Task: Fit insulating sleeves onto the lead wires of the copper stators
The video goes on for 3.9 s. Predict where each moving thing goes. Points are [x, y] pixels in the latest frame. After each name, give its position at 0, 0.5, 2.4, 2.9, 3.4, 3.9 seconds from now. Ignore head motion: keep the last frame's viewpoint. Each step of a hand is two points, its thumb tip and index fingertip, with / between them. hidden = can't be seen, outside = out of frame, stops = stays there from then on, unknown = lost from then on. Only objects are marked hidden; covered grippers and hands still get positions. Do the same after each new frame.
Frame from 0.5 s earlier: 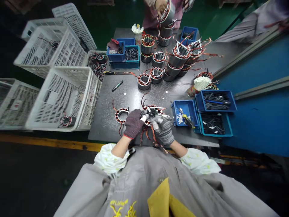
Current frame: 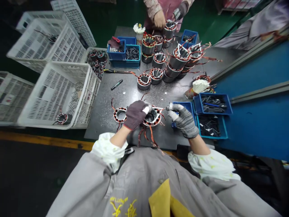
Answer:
left hand: [148, 106]/[148, 107] [144, 113]/[140, 109] [157, 111]/[158, 104] [159, 109]/[159, 104] [154, 110]/[152, 108] [153, 110]/[152, 107]
right hand: [167, 111]/[165, 108] [146, 109]/[147, 110] [170, 114]/[170, 115] [212, 122]/[212, 123] unknown

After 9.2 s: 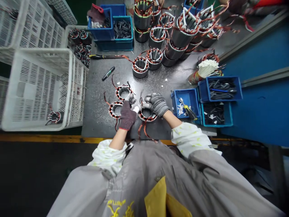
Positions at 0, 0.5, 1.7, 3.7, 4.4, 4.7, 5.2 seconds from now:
small copper-wound stator: [148, 111] [148, 112] [118, 116] stops
left hand: [139, 105]/[135, 97] [153, 120]/[151, 111] [143, 116]/[142, 113] [152, 108]/[152, 106] [152, 109]/[150, 106] [150, 113]/[150, 110] [149, 112]/[148, 110]
right hand: [143, 106]/[144, 103] [174, 85]/[165, 89] unknown

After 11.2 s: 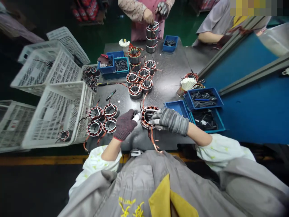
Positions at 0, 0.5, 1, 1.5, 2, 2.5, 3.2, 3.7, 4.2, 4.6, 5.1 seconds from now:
left hand: [141, 117]/[140, 115] [143, 119]/[139, 118] [144, 119]/[140, 119] [145, 119]/[140, 118] [143, 120]/[139, 119] [141, 109]/[141, 101] [133, 104]/[131, 98] [138, 116]/[136, 112] [146, 118]/[142, 112] stops
right hand: [154, 126]/[151, 125] [154, 121]/[156, 118] [154, 121]/[155, 123] [156, 121]/[157, 119] unknown

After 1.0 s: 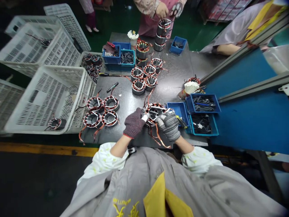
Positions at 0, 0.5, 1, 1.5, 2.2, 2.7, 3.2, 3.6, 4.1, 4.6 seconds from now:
left hand: [147, 115]/[142, 114] [148, 115]/[143, 113] [146, 116]/[141, 115] [145, 105]/[147, 96] [140, 97]/[138, 91] [142, 111]/[139, 107] [149, 114]/[146, 107] stops

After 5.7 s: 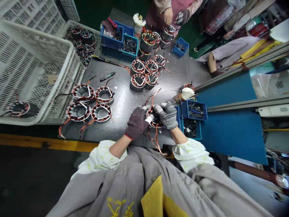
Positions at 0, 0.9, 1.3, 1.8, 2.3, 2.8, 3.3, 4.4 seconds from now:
left hand: [151, 115]/[148, 107] [152, 110]/[156, 103] [148, 108]/[151, 102] [154, 109]/[155, 105] [151, 110]/[152, 106] [150, 111]/[151, 108] [149, 105]/[145, 107] [158, 106]/[157, 102]
right hand: [156, 105]/[159, 113] [156, 111]/[155, 107] [152, 107]/[153, 106] [159, 111]/[158, 110] [156, 112]/[155, 111] stops

